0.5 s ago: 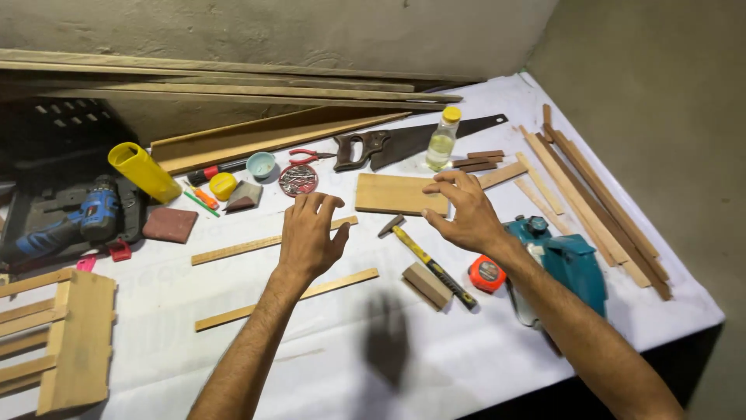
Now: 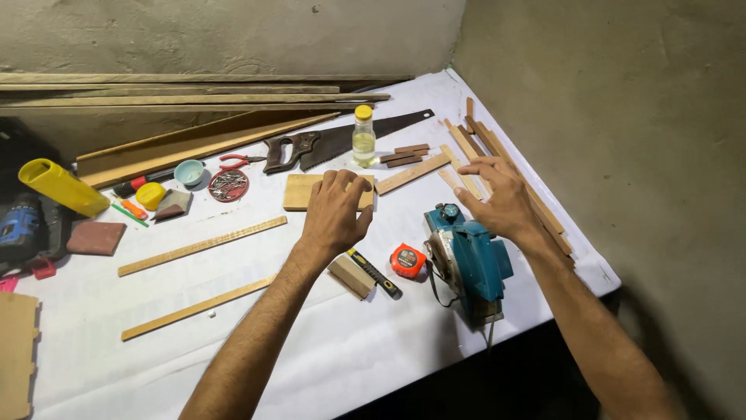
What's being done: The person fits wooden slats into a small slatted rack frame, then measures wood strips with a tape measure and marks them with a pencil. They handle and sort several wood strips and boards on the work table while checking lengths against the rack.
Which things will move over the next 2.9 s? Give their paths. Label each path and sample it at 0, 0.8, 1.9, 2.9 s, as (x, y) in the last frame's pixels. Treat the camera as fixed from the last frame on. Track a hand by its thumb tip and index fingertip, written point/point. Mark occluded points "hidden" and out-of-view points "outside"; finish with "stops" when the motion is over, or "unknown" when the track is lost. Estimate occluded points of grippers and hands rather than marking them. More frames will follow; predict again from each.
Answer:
long pale wood strip: (480, 167) (480, 167) (524, 155) (517, 152)
left hand: (370, 211)/(366, 189) (463, 190)/(459, 177) (498, 211)/(487, 192) (500, 203)/(489, 186)
right hand: (458, 195)/(460, 174) (552, 193)/(556, 185) (540, 189)/(540, 174) (522, 198)/(523, 194)

